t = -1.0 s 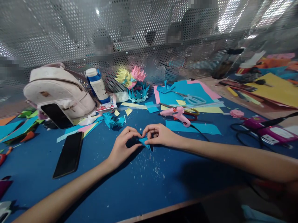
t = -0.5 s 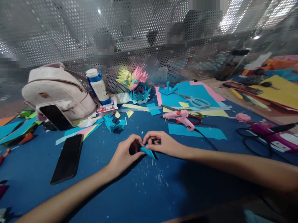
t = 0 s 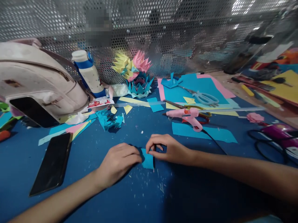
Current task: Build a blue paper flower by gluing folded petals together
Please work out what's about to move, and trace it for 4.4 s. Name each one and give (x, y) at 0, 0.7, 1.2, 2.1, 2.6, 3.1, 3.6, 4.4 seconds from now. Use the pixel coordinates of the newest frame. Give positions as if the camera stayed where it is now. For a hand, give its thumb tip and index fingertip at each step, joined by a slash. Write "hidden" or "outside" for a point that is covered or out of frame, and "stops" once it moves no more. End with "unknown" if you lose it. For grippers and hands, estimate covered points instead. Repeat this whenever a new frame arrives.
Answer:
left hand: (140, 159)/(142, 162) (138, 166)/(149, 165) (138, 170)/(149, 169) (137, 167)/(150, 165) (138, 167)/(151, 167) (139, 169)/(151, 168) (137, 170)/(151, 169) (136, 170)/(151, 166)
right hand: (150, 152)/(147, 154) (152, 162)/(150, 161) (145, 157)/(148, 155) stops

